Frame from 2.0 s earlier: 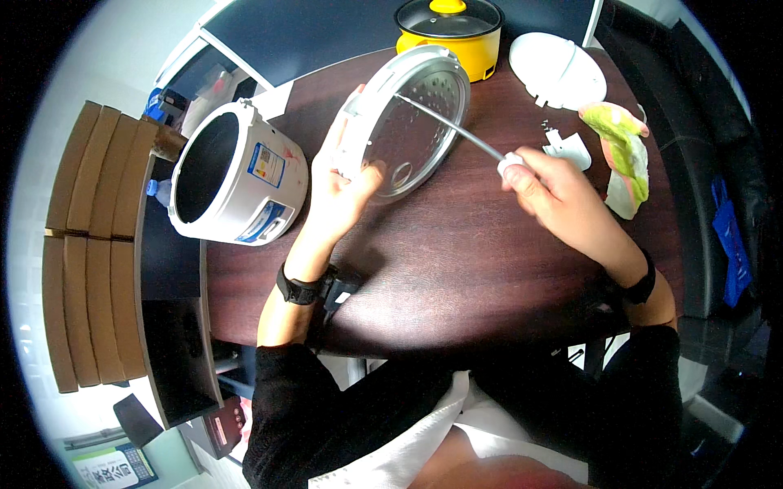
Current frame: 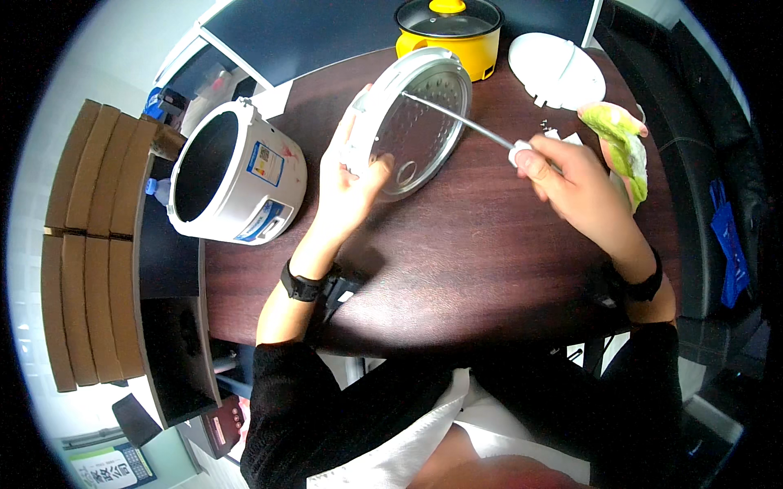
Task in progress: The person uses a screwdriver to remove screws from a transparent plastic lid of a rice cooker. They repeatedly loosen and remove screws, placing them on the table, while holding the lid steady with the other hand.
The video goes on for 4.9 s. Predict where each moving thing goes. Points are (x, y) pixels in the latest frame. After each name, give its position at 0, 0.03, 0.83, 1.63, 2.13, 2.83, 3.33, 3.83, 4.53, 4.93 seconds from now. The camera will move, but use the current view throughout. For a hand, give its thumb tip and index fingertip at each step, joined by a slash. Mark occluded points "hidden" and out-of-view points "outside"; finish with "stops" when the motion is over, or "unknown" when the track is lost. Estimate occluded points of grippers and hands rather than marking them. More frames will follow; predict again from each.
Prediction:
screwdriver with gray and white handle: (514, 149) (512, 156) (535, 132) (504, 197) (491, 206) stops
left hand: (391, 164)/(367, 94) (391, 164)/(367, 94) (389, 164)/(374, 93) (390, 137)/(361, 86) (403, 148)/(381, 90) (404, 149)/(378, 92) (397, 152)/(368, 92) (399, 158)/(372, 97) (406, 158)/(376, 94) (407, 156)/(376, 94)
right hand: (516, 152)/(530, 175) (515, 155)/(526, 187) (536, 143)/(553, 131) (502, 208)/(524, 201) (451, 114)/(454, 115) (415, 99)/(419, 90) (413, 97)/(421, 90) (419, 104)/(424, 94) stops

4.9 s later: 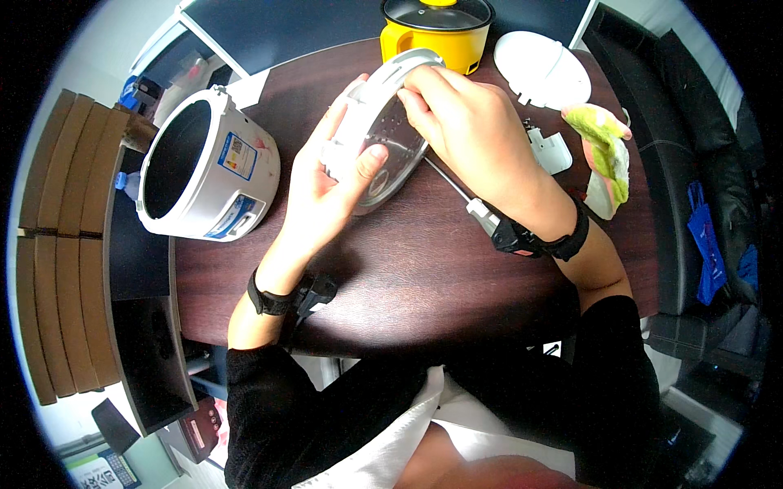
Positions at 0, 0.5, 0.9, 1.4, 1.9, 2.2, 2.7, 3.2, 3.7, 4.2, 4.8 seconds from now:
right hand: (406, 99)/(412, 87) (411, 100)/(414, 87) (403, 100)/(410, 109) (411, 100)/(416, 90) (410, 107)/(415, 96) (408, 98)/(414, 90) (403, 98)/(405, 121) (403, 105)/(420, 96) (404, 103)/(415, 94) (414, 113)/(414, 90) (539, 108)/(541, 111)

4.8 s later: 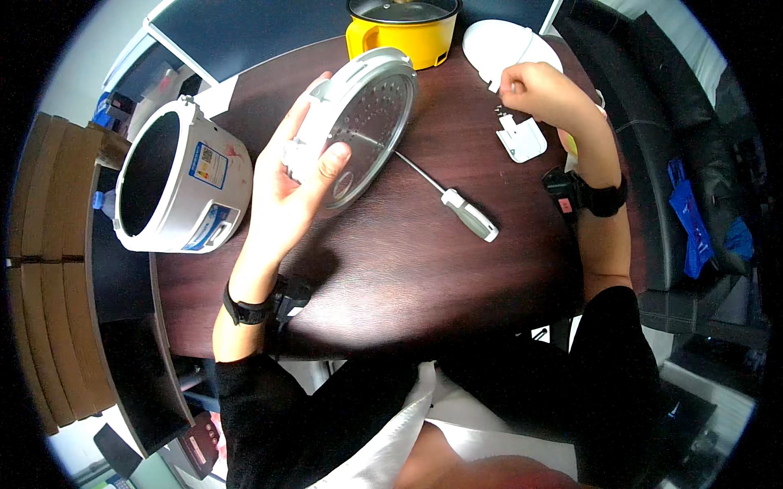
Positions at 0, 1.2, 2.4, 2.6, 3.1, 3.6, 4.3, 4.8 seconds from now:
round rice cooker lid with white rim and metal plate: (356, 128) (361, 132) (360, 132) (359, 132) (355, 120) (364, 94) (360, 115) (350, 153)
left hand: (350, 149)/(320, 82) (360, 161)/(342, 94) (351, 160)/(333, 91) (350, 161)/(331, 95) (320, 141)/(298, 102) (300, 121)/(273, 95) (318, 133)/(297, 106) (339, 157)/(318, 125)
right hand: (507, 94)/(509, 96) (380, 83)/(384, 65) (444, 38)/(444, 31) (438, 56)/(429, 41) (417, 89)/(407, 68) (415, 46)/(413, 17) (380, 90)/(374, 54) (361, 129)/(342, 84)

